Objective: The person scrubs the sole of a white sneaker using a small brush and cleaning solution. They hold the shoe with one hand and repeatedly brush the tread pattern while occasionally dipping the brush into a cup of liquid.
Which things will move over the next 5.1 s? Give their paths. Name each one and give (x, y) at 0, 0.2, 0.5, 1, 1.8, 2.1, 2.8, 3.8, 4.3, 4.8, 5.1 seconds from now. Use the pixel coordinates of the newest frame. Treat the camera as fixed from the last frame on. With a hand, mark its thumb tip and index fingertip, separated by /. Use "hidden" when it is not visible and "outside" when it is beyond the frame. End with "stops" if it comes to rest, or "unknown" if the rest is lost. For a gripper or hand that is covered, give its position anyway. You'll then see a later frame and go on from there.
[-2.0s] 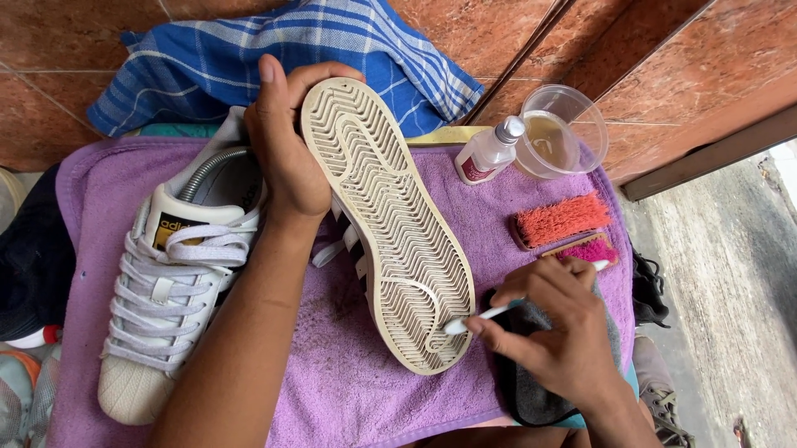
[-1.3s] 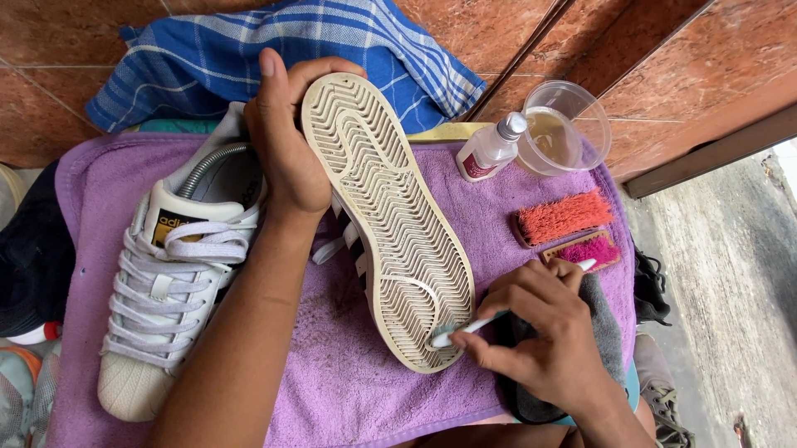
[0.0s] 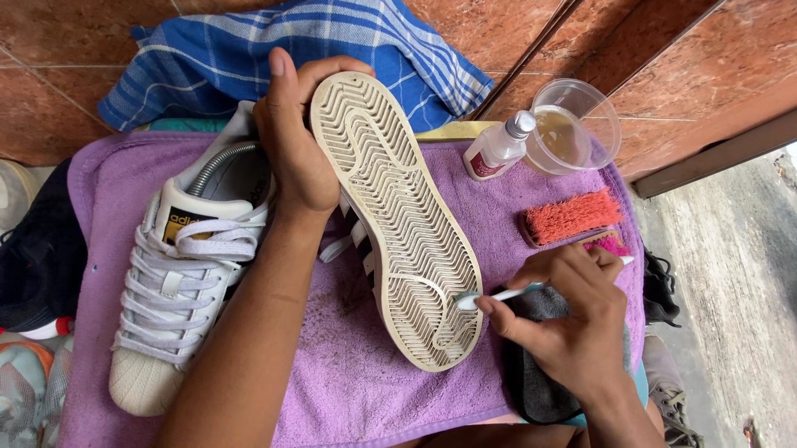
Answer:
white and teal toothbrush: (543, 284) (525, 305) (535, 309) (532, 314) (550, 296) (555, 293) (521, 325) (525, 331) (521, 328) (528, 318) (526, 320)
right hand: (480, 302)/(511, 293) (468, 345)/(498, 327) (476, 348)/(500, 329) (469, 358)/(500, 337) (480, 341)/(515, 325) (481, 334)/(521, 313) (458, 370)/(506, 342) (463, 371)/(518, 346) (454, 369)/(512, 348) (452, 351)/(518, 343) (451, 360)/(508, 345)

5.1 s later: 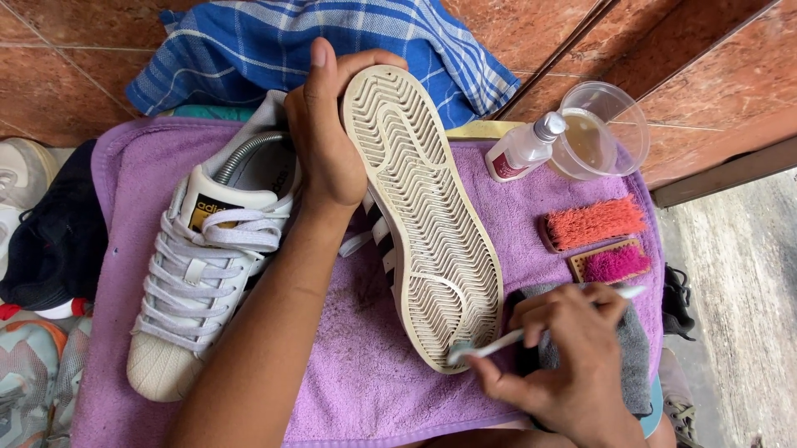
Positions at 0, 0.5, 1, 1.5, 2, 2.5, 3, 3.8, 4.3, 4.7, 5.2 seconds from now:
white and teal toothbrush: (545, 326) (551, 312) (534, 318) (530, 327) (556, 307) (537, 286) (515, 292) (549, 264) (535, 273) (535, 269) (537, 259)
right hand: (467, 363)/(526, 350) (467, 340)/(536, 340) (455, 360)/(513, 345) (446, 362)/(507, 355) (471, 334)/(534, 334) (457, 341)/(510, 328) (445, 358)/(479, 329) (462, 324)/(520, 282) (456, 333)/(503, 302) (448, 326)/(512, 285) (449, 310)/(518, 272)

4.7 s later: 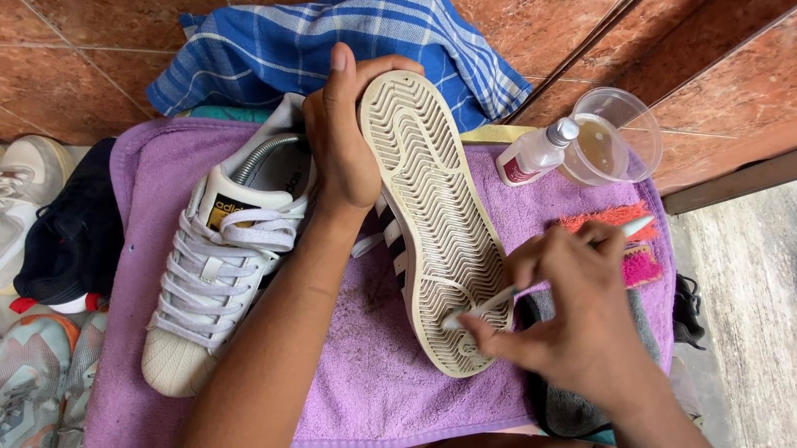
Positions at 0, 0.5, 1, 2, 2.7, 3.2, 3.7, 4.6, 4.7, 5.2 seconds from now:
white and teal toothbrush: (547, 274) (549, 264) (526, 279) (525, 277) (521, 268) (522, 264) (518, 277) (525, 299) stops
right hand: (458, 329)/(523, 290) (459, 313)/(529, 277) (443, 335)/(499, 296) (442, 333)/(502, 306) (436, 309)/(502, 289) (435, 311)/(494, 285) (438, 327)/(491, 303) (445, 355)/(490, 334) (438, 352)/(489, 335) (451, 361)/(485, 333)

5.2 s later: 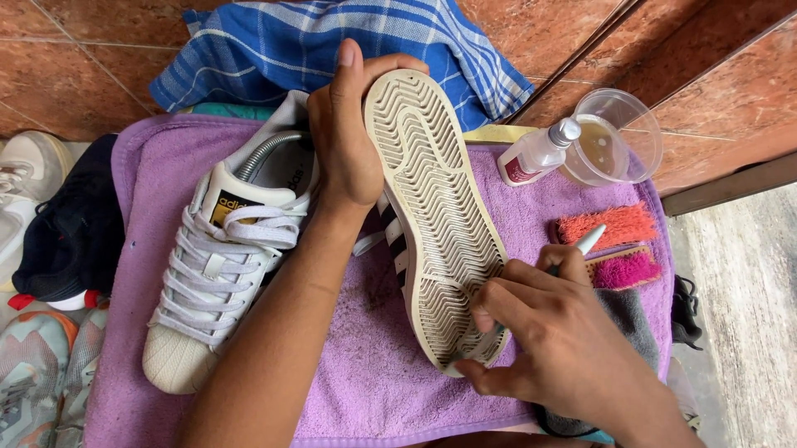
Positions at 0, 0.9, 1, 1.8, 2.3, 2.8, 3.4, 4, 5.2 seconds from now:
white and teal toothbrush: (527, 300) (537, 309) (526, 308) (532, 317) (541, 322) (547, 348) (538, 357) (547, 340) (557, 284)
right hand: (452, 360)/(486, 332) (462, 365)/(502, 345) (447, 364)/(490, 337) (454, 371)/(491, 350) (455, 367)/(497, 347) (473, 370)/(520, 371) (463, 375)/(511, 377) (480, 358)/(534, 358) (483, 310)/(525, 303)

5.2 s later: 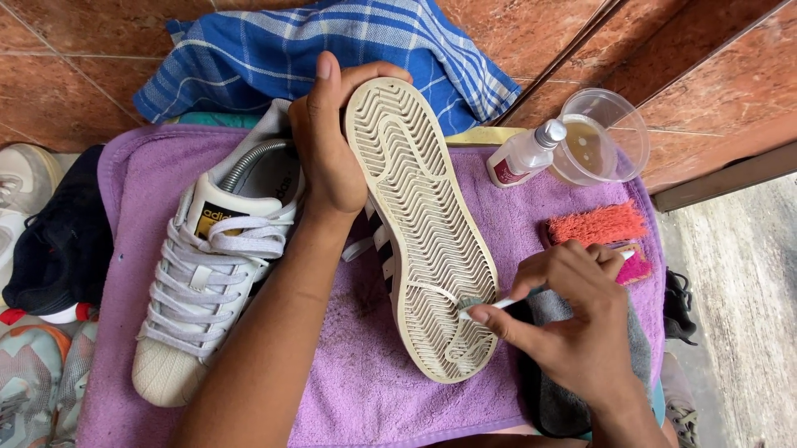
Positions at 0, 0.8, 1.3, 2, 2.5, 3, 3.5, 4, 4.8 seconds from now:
white and teal toothbrush: (545, 285) (571, 260) (552, 270) (550, 267) (549, 262) (556, 239) (545, 226) (511, 178) (508, 171)
right hand: (473, 313)/(515, 305) (493, 262)/(536, 268) (476, 284)/(514, 283) (466, 280)/(506, 281) (459, 270)/(502, 270) (468, 240)/(512, 247) (444, 253)/(488, 244) (421, 251)/(466, 227) (427, 243)/(469, 216)

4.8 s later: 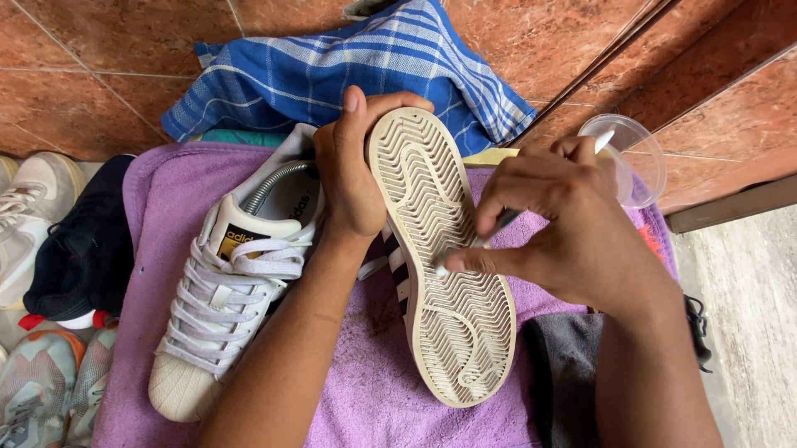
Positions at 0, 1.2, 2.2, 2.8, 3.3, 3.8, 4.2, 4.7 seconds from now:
white sneaker with black stripes and cream sole: (440, 256) (440, 257) (441, 260) (446, 262) (442, 268) (445, 289) stops
white and teal toothbrush: (526, 203) (541, 205) (553, 175) (541, 187) (535, 192) (535, 202) (551, 191) (534, 216)
left hand: (346, 92)/(427, 111) (346, 94)/(427, 111) (357, 97)/(430, 110) (355, 89)/(431, 80) (343, 67)/(427, 87) (384, 73)/(446, 116) (374, 78)/(456, 114) (347, 78)/(448, 113)
right hand: (443, 270)/(486, 246) (467, 277)/(506, 250) (458, 206)/(509, 192) (458, 224)/(505, 211) (455, 231)/(499, 212) (458, 254)/(502, 230) (460, 245)/(510, 221) (463, 288)/(501, 260)

